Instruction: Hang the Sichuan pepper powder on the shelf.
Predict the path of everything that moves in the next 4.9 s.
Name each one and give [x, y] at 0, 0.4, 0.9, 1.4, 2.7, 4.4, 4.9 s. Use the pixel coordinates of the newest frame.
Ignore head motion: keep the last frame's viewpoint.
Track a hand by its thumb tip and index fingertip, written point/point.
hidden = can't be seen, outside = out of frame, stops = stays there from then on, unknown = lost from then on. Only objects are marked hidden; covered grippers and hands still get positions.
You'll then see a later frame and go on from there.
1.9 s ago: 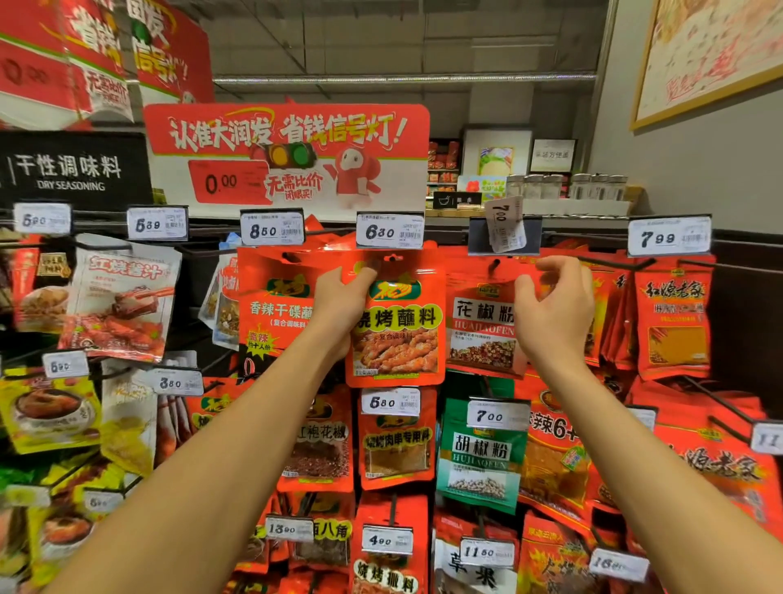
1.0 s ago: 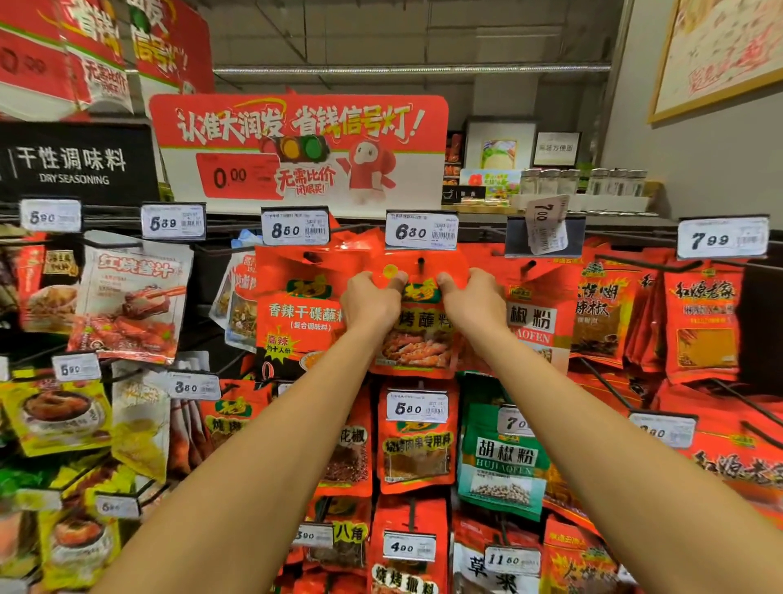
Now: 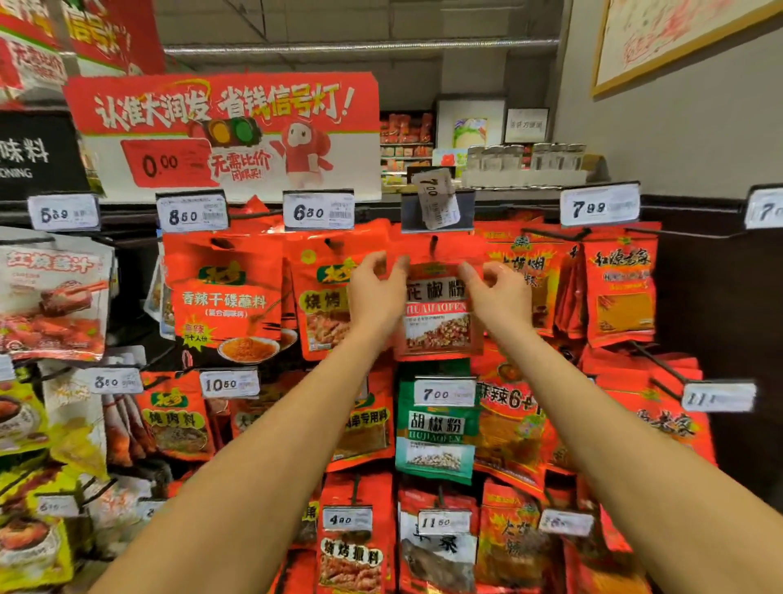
red Sichuan pepper powder packet: [436, 298] [454, 287] [438, 292] [429, 276] stops
left hand: [406, 256]/[399, 263] [406, 238]/[400, 261] [403, 246]/[391, 254] [403, 234]/[399, 239] [406, 287]/[422, 283] outside outside
right hand: [460, 261]/[466, 280] [457, 253]/[466, 282] [453, 240]/[453, 255] [443, 236]/[445, 250] [483, 275]/[483, 279] outside outside

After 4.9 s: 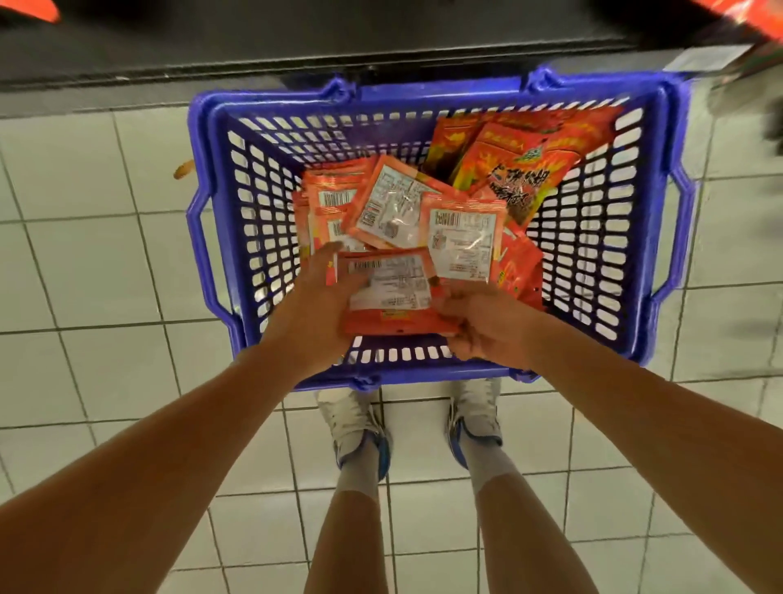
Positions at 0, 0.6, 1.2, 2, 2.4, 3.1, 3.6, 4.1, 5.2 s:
red Sichuan pepper powder packet: [391, 291] [351, 270] [317, 289] hidden hidden hidden hidden hidden hidden
red Sichuan pepper powder packet: [462, 245] [444, 259] hidden hidden hidden hidden hidden hidden hidden
left hand: [354, 317]/[373, 266] [330, 292]/[324, 298] [272, 263]/[296, 253] unknown
right hand: [431, 306]/[421, 307] [472, 269]/[458, 252] [736, 133]/[733, 162] unknown

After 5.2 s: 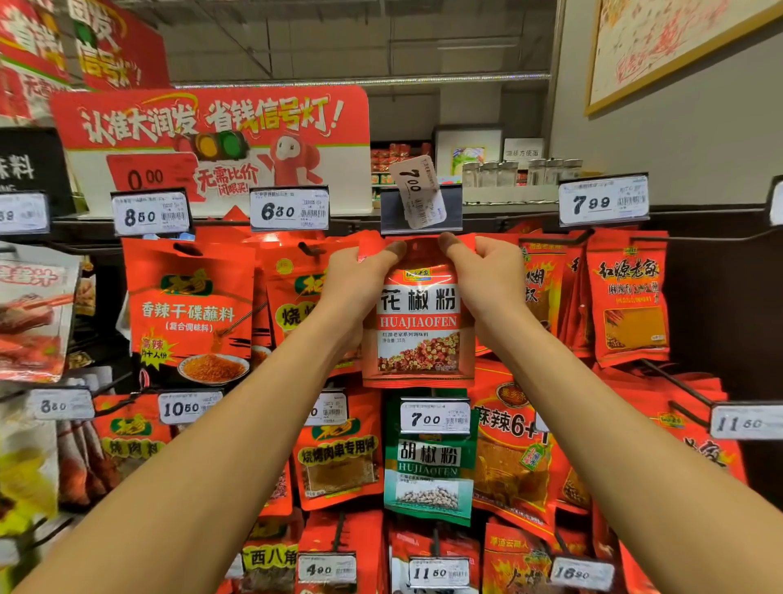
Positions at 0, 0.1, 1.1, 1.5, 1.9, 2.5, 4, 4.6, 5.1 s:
red Sichuan pepper powder packet: [418, 312] [420, 312] [413, 311] [420, 291] [419, 284] [432, 283] stops
left hand: [406, 247]/[402, 257] [406, 248]/[403, 257] [395, 249]/[359, 251] [402, 245]/[383, 260] [404, 245]/[377, 254] [415, 281]/[425, 278] outside outside outside
right hand: [438, 230]/[443, 265] [439, 231]/[444, 265] [448, 254]/[456, 288] [439, 244]/[449, 269] [435, 246]/[441, 262] [487, 289]/[481, 298] outside outside outside

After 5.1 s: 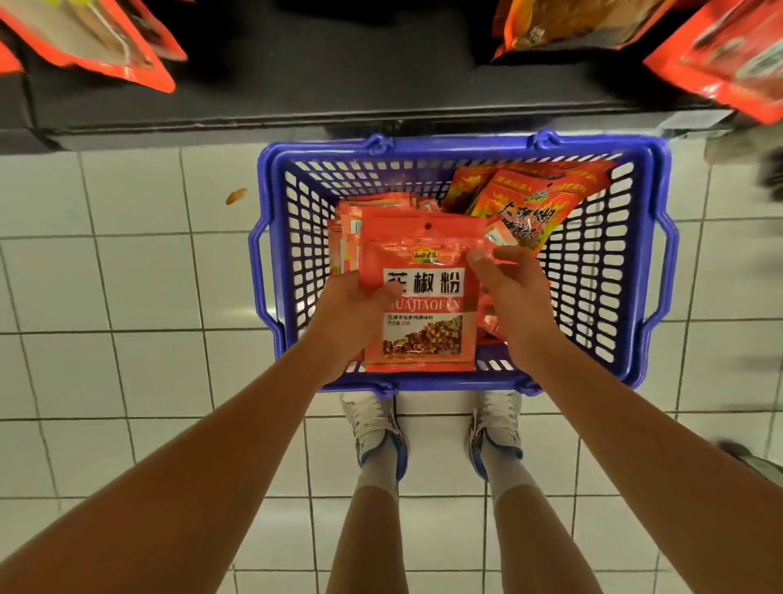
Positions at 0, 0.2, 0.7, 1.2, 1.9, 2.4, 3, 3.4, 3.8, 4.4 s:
red Sichuan pepper powder packet: [369, 276] [363, 255] hidden hidden hidden hidden hidden hidden hidden hidden
red Sichuan pepper powder packet: [423, 291] [453, 284] hidden hidden hidden hidden hidden hidden hidden hidden
left hand: [398, 289]/[404, 284] [409, 268]/[410, 265] unknown
right hand: [469, 248]/[481, 255] [494, 226]/[491, 230] unknown

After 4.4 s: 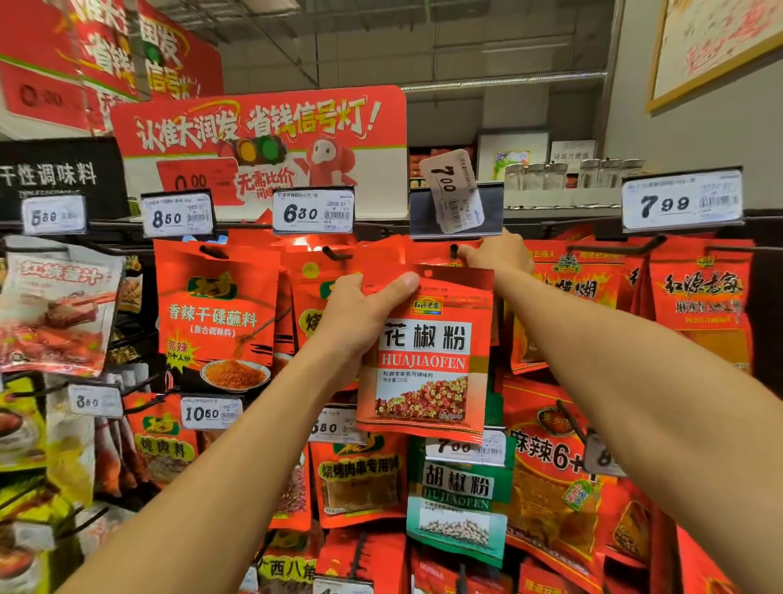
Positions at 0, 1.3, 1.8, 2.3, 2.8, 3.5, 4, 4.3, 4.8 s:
red Sichuan pepper powder packet: [426, 350] [451, 322] [450, 299] [458, 296] [452, 293] hidden hidden hidden hidden
left hand: [416, 277]/[410, 287] [443, 255]/[437, 267] [428, 258]/[411, 265] [436, 269]/[431, 280] [410, 372]/[425, 380] outside outside outside outside
right hand: [456, 245]/[477, 256] [475, 258]/[471, 280] [470, 254]/[476, 276] [489, 277]/[497, 302] [559, 408]/[549, 422] outside outside outside outside

